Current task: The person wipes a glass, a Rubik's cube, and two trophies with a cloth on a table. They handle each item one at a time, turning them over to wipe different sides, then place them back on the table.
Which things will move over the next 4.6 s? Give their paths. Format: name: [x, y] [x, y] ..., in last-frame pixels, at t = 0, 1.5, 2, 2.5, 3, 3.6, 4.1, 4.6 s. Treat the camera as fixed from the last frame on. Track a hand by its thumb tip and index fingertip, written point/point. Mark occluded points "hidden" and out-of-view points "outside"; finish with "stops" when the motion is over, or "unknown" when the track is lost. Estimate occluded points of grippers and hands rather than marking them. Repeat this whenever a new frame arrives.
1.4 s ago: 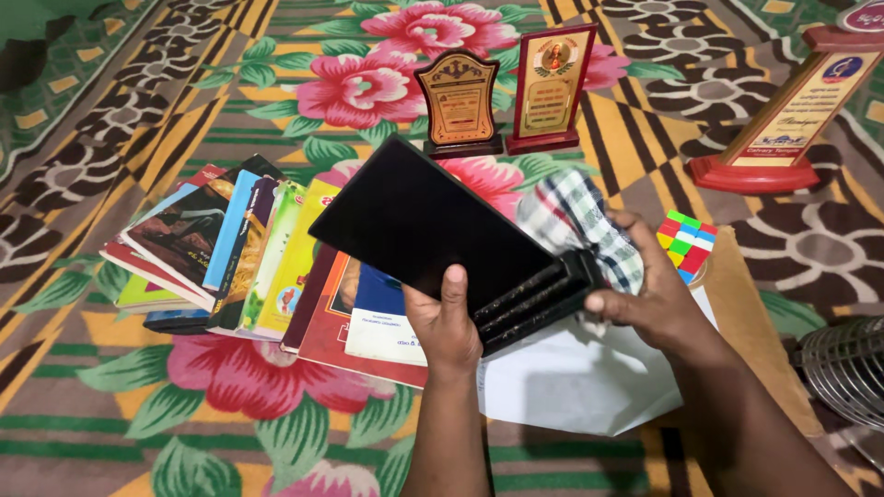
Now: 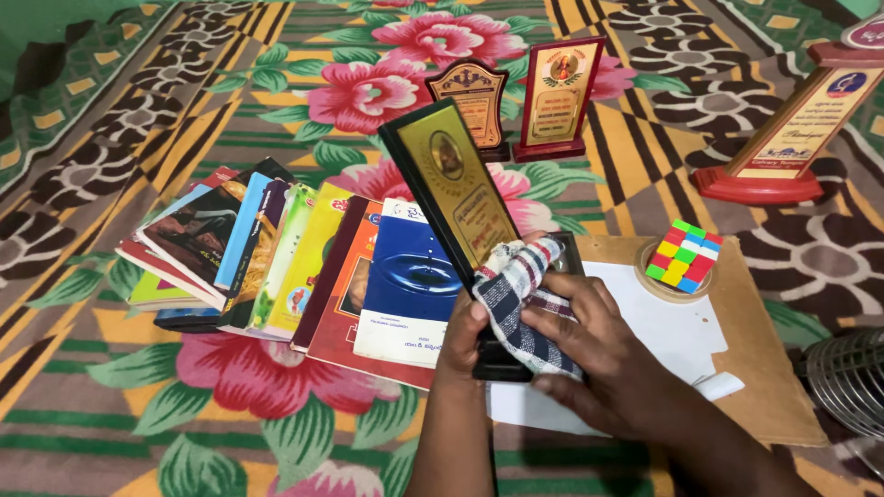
black-framed gold plaque trophy: [467, 228] [433, 246] [442, 257] [439, 269] [406, 287] [438, 269] [453, 236] [527, 250]
checkered cloth: [525, 297] [534, 289] [544, 298] [576, 260] [528, 300] [564, 269] [614, 249] [616, 253]
left hand: [480, 308]/[528, 242] [510, 317]/[466, 229] [532, 317]/[459, 231] [507, 334]/[488, 229] [467, 302]/[468, 237] [469, 306]/[498, 231] [511, 282]/[494, 252] [552, 306]/[543, 276]
right hand: [537, 379]/[527, 313] [565, 362]/[539, 306] [554, 328]/[548, 291] [577, 282]/[578, 245] [530, 359]/[540, 306] [565, 311]/[580, 265] [635, 273]/[634, 229] [622, 274]/[628, 221]

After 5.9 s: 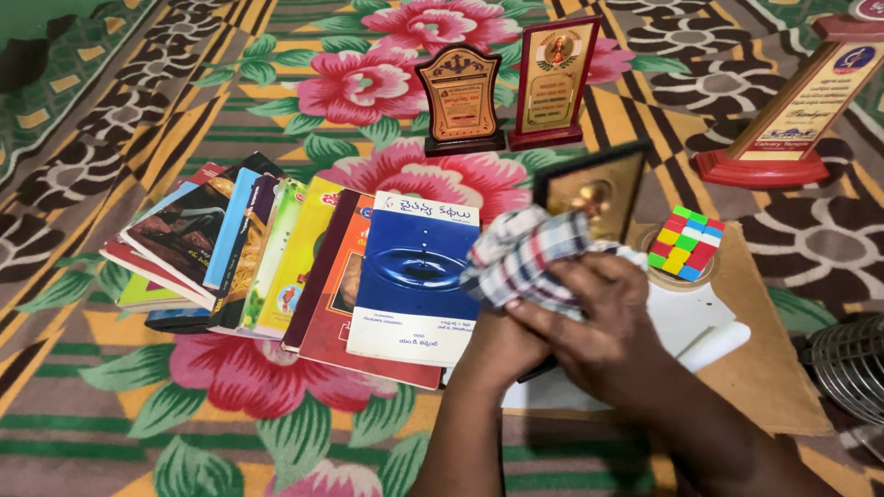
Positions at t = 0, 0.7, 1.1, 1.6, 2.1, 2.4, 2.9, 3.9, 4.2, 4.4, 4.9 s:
black-framed gold plaque trophy: [587, 228] [596, 262] [518, 231] [459, 244] [421, 291] [423, 287] [447, 281] [548, 178] [522, 166] [502, 166] [546, 171]
checkered cloth: [532, 260] [682, 186] [588, 218] [516, 275] [492, 321] [583, 258] [600, 247] [671, 215] [640, 232] [625, 235] [630, 219]
left hand: [562, 307]/[558, 266] [594, 317]/[591, 287] [548, 282]/[555, 264] [508, 337]/[515, 252] [414, 348]/[440, 235] [381, 345]/[405, 224] [383, 336]/[440, 216] [611, 314]/[543, 240] [545, 276]/[515, 239] [508, 274]/[491, 242] [522, 267]/[507, 240]
right hand: [546, 326]/[518, 303] [658, 237]/[693, 187] [588, 277]/[611, 224] [540, 331]/[536, 280] [546, 363]/[525, 313] [592, 298]/[608, 240] [598, 276]/[608, 234] [663, 233]/[639, 220] [628, 247]/[615, 222] [621, 251]/[625, 209] [624, 244]/[639, 205]

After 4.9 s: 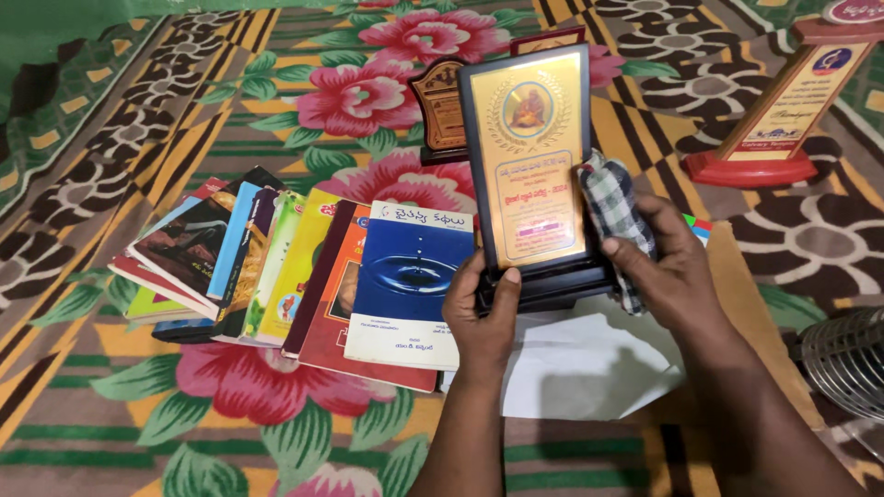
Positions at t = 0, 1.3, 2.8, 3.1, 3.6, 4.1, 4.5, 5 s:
black-framed gold plaque trophy: [533, 177] [562, 182] [574, 191] [579, 192] [607, 201] [509, 171] [570, 187] [604, 190]
checkered cloth: [616, 221] [604, 249] [577, 269] [601, 265] [587, 294] [613, 258] [632, 249] [676, 224]
left hand: [513, 270]/[498, 244] [533, 275]/[501, 249] [548, 293]/[499, 283] [546, 286]/[507, 279] [542, 308]/[499, 290] [489, 278]/[467, 254] [507, 281]/[494, 254] [536, 287]/[521, 242]
right hand: [611, 245]/[625, 207] [571, 251]/[599, 220] [576, 290]/[560, 256] [596, 294]/[589, 248] [576, 306]/[562, 277] [605, 247]/[613, 208] [611, 244]/[653, 181] [663, 211]/[704, 161]

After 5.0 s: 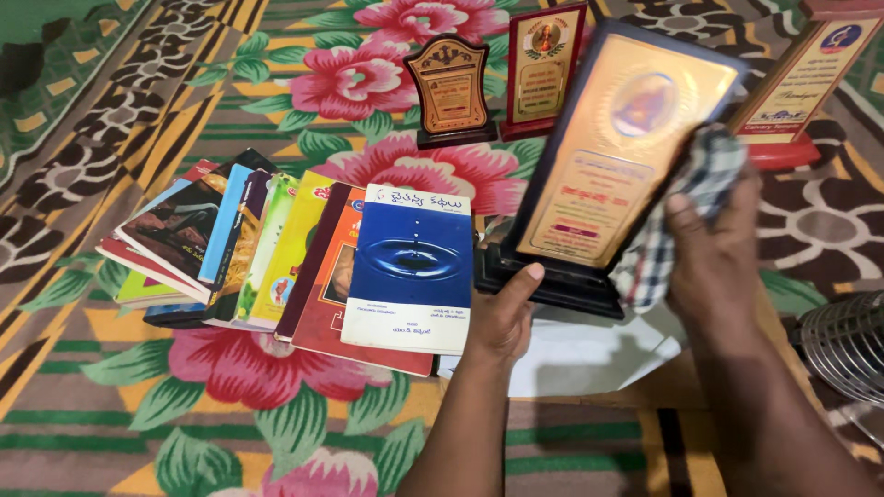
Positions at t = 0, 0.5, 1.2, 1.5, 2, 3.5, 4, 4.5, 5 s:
black-framed gold plaque trophy: [610, 173] [532, 163] [527, 163] [529, 175] [565, 204] [518, 209] [559, 209] [544, 204] [474, 183]
checkered cloth: [684, 207] [600, 265] [582, 297] [579, 305] [600, 283] [565, 284] [594, 242] [582, 292] [547, 272]
left hand: [539, 271]/[524, 226] [503, 260]/[487, 228] [488, 257]/[431, 236] [491, 249]/[472, 217] [527, 262]/[548, 244] [506, 254]/[534, 252] [523, 262]/[545, 266] [491, 256]/[502, 239] [432, 261]/[422, 236]
right hand: [672, 194]/[714, 142] [558, 289]/[589, 206] [560, 281]/[553, 232] [567, 277]/[551, 265] [574, 263]/[586, 226] [569, 328]/[551, 299] [583, 270]/[585, 241] [572, 327]/[560, 304] [539, 323]/[532, 290]

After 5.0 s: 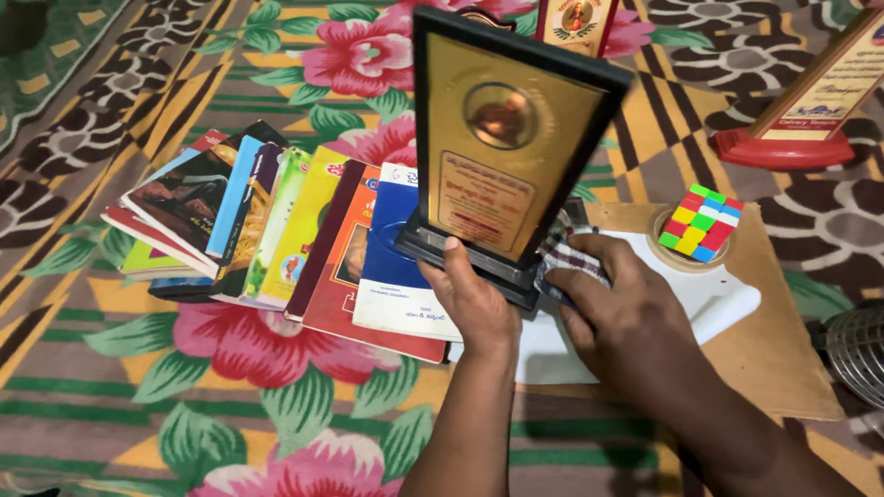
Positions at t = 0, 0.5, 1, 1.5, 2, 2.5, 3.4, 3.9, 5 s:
black-framed gold plaque trophy: [497, 163] [508, 147] [544, 114] [583, 130] [566, 114] [664, 108] outside [738, 45] [734, 54]
checkered cloth: [566, 260] [603, 232] [638, 187] [636, 206] [616, 326] [633, 323] stops
left hand: [450, 243]/[440, 216] [506, 239]/[470, 211] [517, 245]/[514, 217] [558, 259]/[517, 225] [526, 251]/[512, 216] [560, 258]/[543, 209] [642, 135]/[622, 113] [625, 151]/[617, 141] [625, 156]/[609, 135]
right hand: [561, 312]/[556, 277] [574, 283]/[590, 229] [616, 235]/[624, 204] [615, 249]/[622, 211] [603, 299]/[613, 274] [627, 232]/[639, 211] [712, 118]/[716, 89] [681, 141]/[688, 116] [696, 137]/[701, 112]

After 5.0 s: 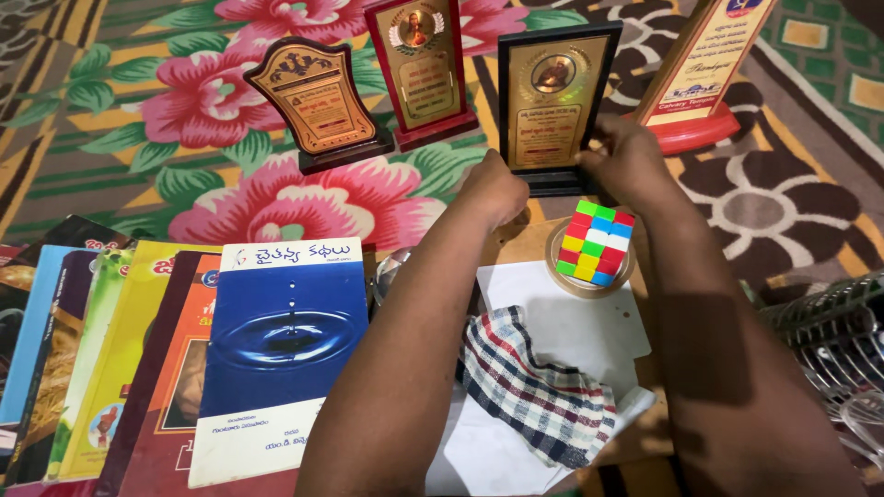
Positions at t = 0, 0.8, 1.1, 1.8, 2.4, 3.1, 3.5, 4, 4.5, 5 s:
black-framed gold plaque trophy: [550, 113] [437, 233] stops
checkered cloth: [533, 387] [533, 387] [533, 387] [533, 387] [494, 382] [539, 266] [404, 323] [515, 264] [512, 279] [513, 289]
red-framed rectangular plaque trophy: [423, 69] [375, 71] [398, 86] [209, 147] [175, 335] [265, 396] [316, 373] outside [315, 447] [309, 466]
left hand: [510, 187]/[493, 163] [411, 111]/[406, 86] [404, 105]/[366, 76] [344, 160]/[346, 140] [306, 279]/[311, 250] [359, 329]/[352, 286] [400, 362]/[411, 327] [442, 385]/[431, 325] [388, 373]/[414, 308] [368, 449]/[461, 348]
right hand: [581, 154]/[581, 125] [407, 50]/[392, 9] unknown

